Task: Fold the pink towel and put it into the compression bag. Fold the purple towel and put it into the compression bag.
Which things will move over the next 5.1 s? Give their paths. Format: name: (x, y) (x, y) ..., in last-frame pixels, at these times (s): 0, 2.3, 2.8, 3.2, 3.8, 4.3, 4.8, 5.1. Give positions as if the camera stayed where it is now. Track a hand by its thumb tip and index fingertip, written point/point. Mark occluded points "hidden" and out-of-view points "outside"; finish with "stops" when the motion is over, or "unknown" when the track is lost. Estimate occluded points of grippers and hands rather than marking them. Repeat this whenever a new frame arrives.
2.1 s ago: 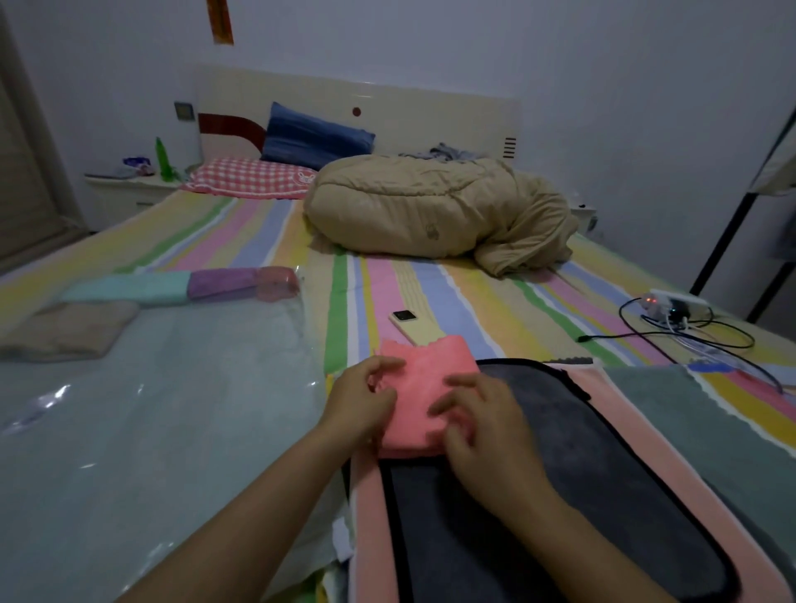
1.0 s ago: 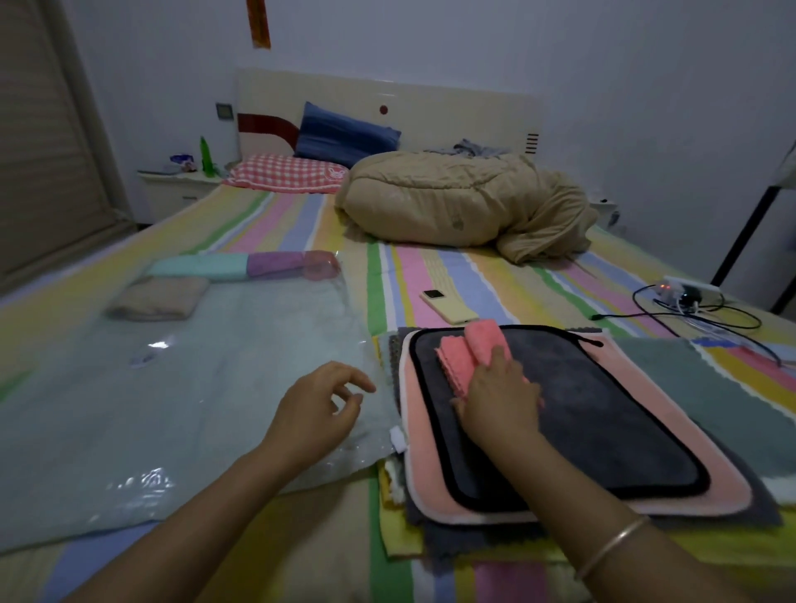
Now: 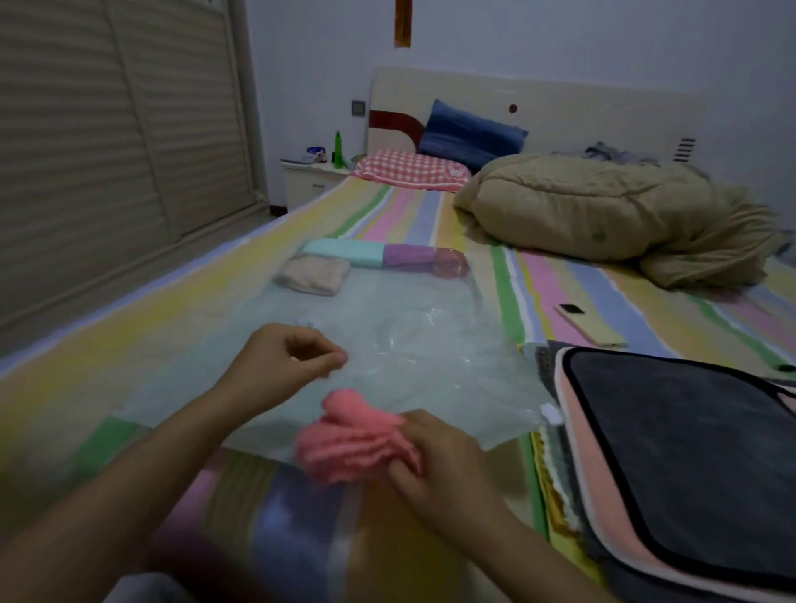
coral pink towel: (354, 441) (372, 286) stops
purple and gray towel with black trim: (696, 454) (696, 454) (696, 454) (740, 467) (732, 444) (672, 410) stops
clear plastic compression bag: (361, 342) (344, 358) stops
left hand: (343, 359)/(342, 362) (514, 413)/(511, 377) (683, 513)/(666, 487) (781, 587)/(736, 523) (657, 419)/(653, 419) (591, 347)/(590, 360) (625, 363)/(627, 334) (702, 421)/(665, 390)
right hand: (388, 460)/(382, 437) (519, 475)/(492, 472) outside/(779, 529) outside outside (770, 373)/(789, 383) (743, 387)/(774, 397) (786, 418)/outside

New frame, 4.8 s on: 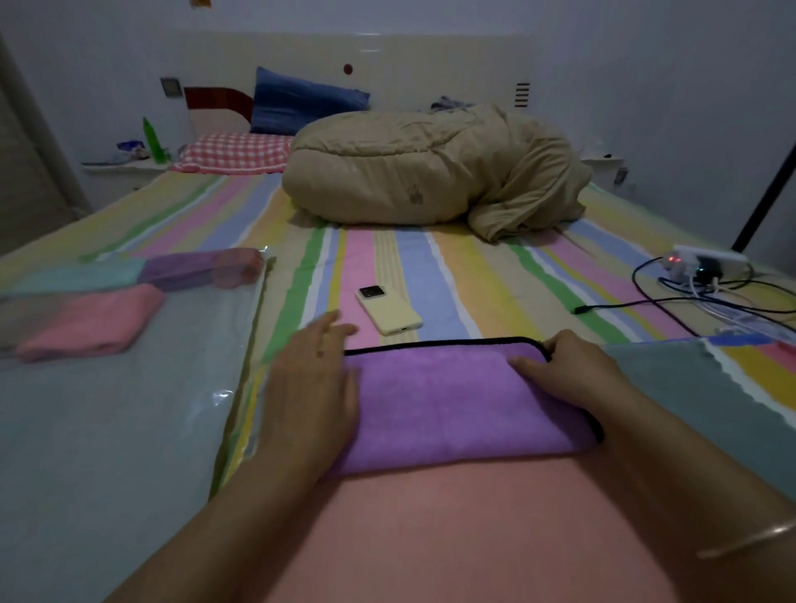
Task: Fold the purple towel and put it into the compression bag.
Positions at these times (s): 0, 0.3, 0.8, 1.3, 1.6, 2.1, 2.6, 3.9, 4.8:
purple and gray towel with black trim: (448, 404) (439, 401) (374, 388) (377, 409) (379, 415) (358, 379) (177, 446) outside (158, 422)
clear plastic compression bag: (106, 416) (106, 416) (106, 416) (106, 416) (106, 416) (106, 416) (106, 416) (56, 432) (118, 445)
left hand: (352, 371)/(353, 332) (442, 426)/(425, 385) (309, 343)/(325, 381) (313, 388)/(308, 346) (320, 415)/(344, 382) (203, 384)/(238, 370) outside/(11, 593) outside outside
right hand: (510, 356)/(547, 357) (535, 393)/(565, 410) (320, 438)/(313, 398) (388, 394)/(430, 351) (388, 406)/(396, 398) (314, 429)/(350, 395) (140, 488)/(165, 462) outside (104, 528)/(120, 460)

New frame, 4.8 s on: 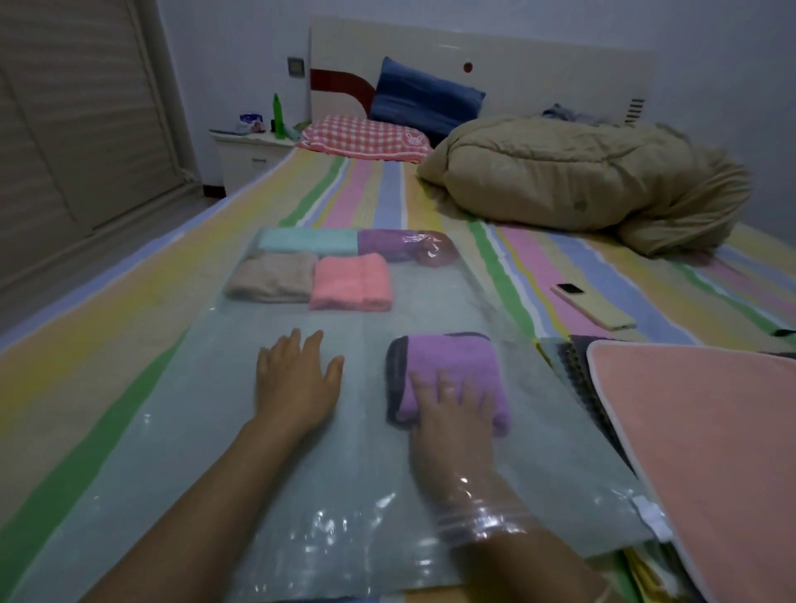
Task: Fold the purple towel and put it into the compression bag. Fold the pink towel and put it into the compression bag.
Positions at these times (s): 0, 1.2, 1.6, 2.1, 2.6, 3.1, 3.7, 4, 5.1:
purple and gray towel with black trim: (448, 377) (445, 307) (432, 281) (427, 273) stops
light pink towel with white trim: (715, 441) (715, 441) (715, 441) (715, 441) (715, 441) (715, 441) (747, 444) (700, 423) (641, 413)
left hand: (336, 354)/(316, 328) (367, 388)/(333, 340) (367, 388)/(334, 339) (367, 390)/(335, 342) (369, 387)/(366, 363) (657, 504)/(658, 480) (750, 586)/(738, 560) (690, 456)/(689, 489) (618, 344)/(624, 314)
right hand: (424, 455)/(423, 403) (408, 329)/(415, 320) (402, 299)/(414, 301) (406, 305)/(414, 311) (403, 396)/(408, 384) outside/(685, 588) outside outside outside

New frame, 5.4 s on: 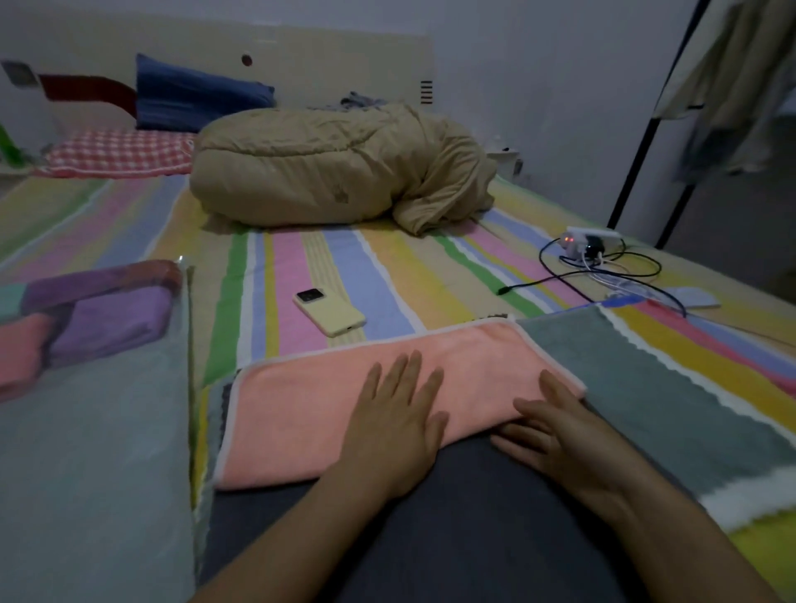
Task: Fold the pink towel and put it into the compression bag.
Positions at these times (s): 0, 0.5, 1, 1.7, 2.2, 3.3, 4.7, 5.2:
light pink towel with white trim: (398, 398) (342, 386) (321, 403) (329, 399) (272, 400) outside outside outside
clear plastic compression bag: (87, 435) (87, 435) (87, 435) (87, 435) (87, 435) (87, 435) (67, 481) (155, 427)
left hand: (437, 415)/(428, 386) (260, 383)/(293, 396) (247, 399)/(241, 349) (300, 379)/(323, 367) (231, 386)/(228, 391) outside outside outside
right hand: (511, 403)/(543, 368) (339, 400)/(322, 352) (378, 402)/(361, 383) (319, 402)/(344, 347) (210, 452)/(224, 450) outside unknown

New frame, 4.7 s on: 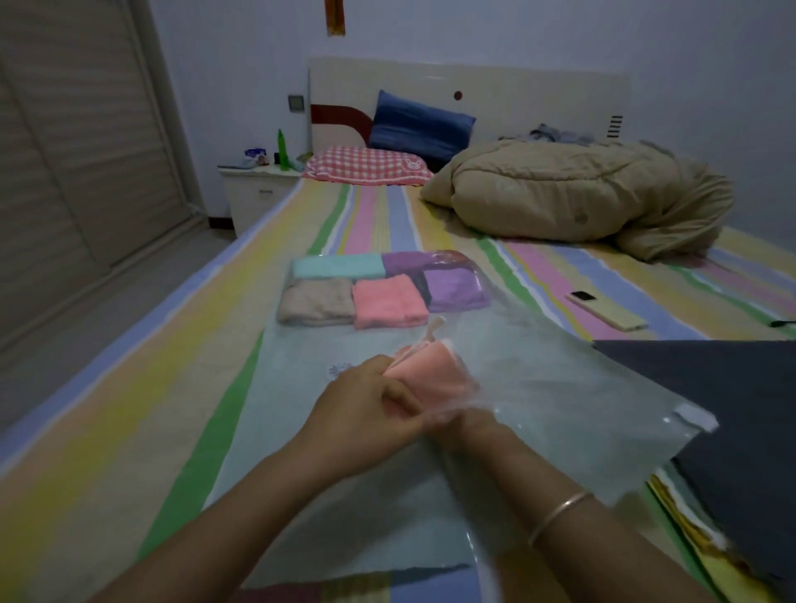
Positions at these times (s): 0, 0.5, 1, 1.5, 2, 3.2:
light pink towel with white trim: (427, 373) (315, 275) (322, 296) (323, 284) (356, 345) (548, 453)
clear plastic compression bag: (429, 392) (409, 378) (424, 396) (424, 396) (424, 396) (393, 373)
left hand: (446, 411)/(420, 412) (303, 270)/(322, 279) (305, 293)/(313, 289) (313, 283)/(310, 270) (346, 347)/(350, 323) (437, 516)/(430, 520)

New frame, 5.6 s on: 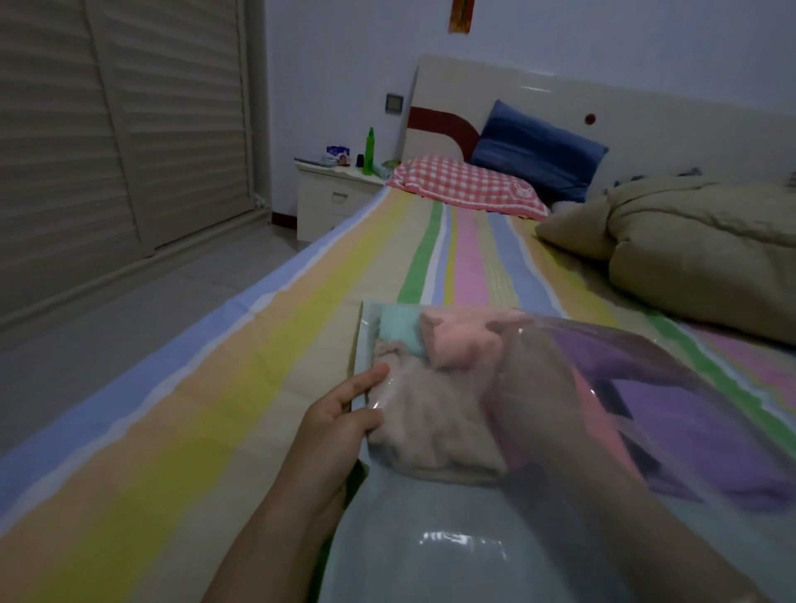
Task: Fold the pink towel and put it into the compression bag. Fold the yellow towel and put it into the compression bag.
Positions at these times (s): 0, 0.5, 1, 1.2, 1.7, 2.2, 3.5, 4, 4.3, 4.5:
light pink towel with white trim: (473, 338) (469, 319) (456, 327) stops
clear plastic compression bag: (535, 497) (534, 494) (537, 504) (382, 452) stops
left hand: (378, 417)/(394, 369) (380, 423)/(397, 370) (375, 428)/(383, 376) outside/(433, 482) unknown
right hand: (473, 361)/(482, 338) (462, 312)/(453, 290) (430, 414)/(445, 394) outside/(491, 564) unknown

